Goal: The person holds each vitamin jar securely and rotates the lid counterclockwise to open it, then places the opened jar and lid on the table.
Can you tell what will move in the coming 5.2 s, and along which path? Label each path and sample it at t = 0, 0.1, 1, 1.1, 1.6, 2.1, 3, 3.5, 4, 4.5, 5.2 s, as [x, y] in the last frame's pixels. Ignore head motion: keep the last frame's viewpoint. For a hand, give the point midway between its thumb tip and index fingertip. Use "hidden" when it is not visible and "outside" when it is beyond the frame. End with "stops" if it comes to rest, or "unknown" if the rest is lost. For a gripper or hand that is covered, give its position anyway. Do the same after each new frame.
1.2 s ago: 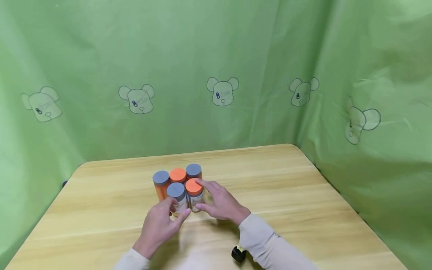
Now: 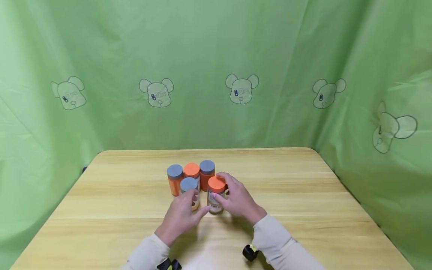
orange jar lid: [217, 184] [219, 183] [225, 184] [225, 184] [226, 185] [231, 187] [233, 188] stops
left hand: [215, 200] [216, 200] [233, 199] [234, 200] stops
right hand: [225, 183] [226, 183] [233, 183] [232, 183] [234, 183] [235, 184] [236, 184] stops

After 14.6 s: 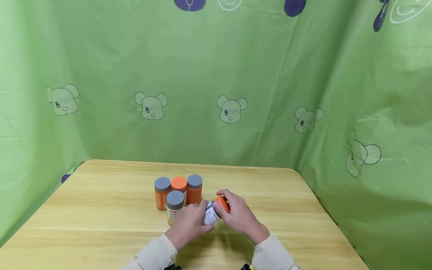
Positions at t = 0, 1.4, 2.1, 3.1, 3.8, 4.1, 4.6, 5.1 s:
orange jar lid: [223, 204] [223, 203] [224, 202] [231, 199] [239, 203] [241, 205] [245, 209] [245, 210]
right hand: [225, 198] [225, 198] [228, 198] [234, 196] [246, 204] [250, 209] [255, 212] [255, 214]

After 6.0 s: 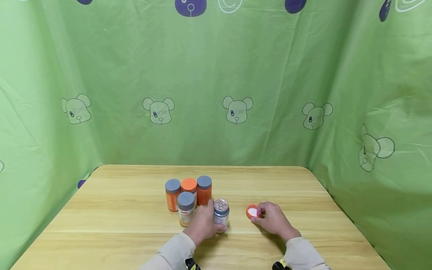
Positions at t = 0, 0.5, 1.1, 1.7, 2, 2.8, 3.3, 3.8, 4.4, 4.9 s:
white-labeled vitamin jar with foil seal: [221, 215] [221, 215] [220, 217] [220, 217] [220, 217] [218, 205] [218, 198] stops
white-labeled vitamin jar with gray lid: [186, 208] [186, 208] [186, 208] [186, 208] [191, 207] [195, 211] [204, 211] [215, 213] [221, 214] [224, 214]
left hand: [231, 216] [231, 215] [218, 199] [200, 197] [200, 200] [205, 205] [215, 206] [227, 210] [232, 211] [232, 216]
right hand: [265, 216] [265, 216] [258, 205] [247, 208] [239, 229] [229, 221] [233, 212] [230, 209] [229, 208] [233, 207]

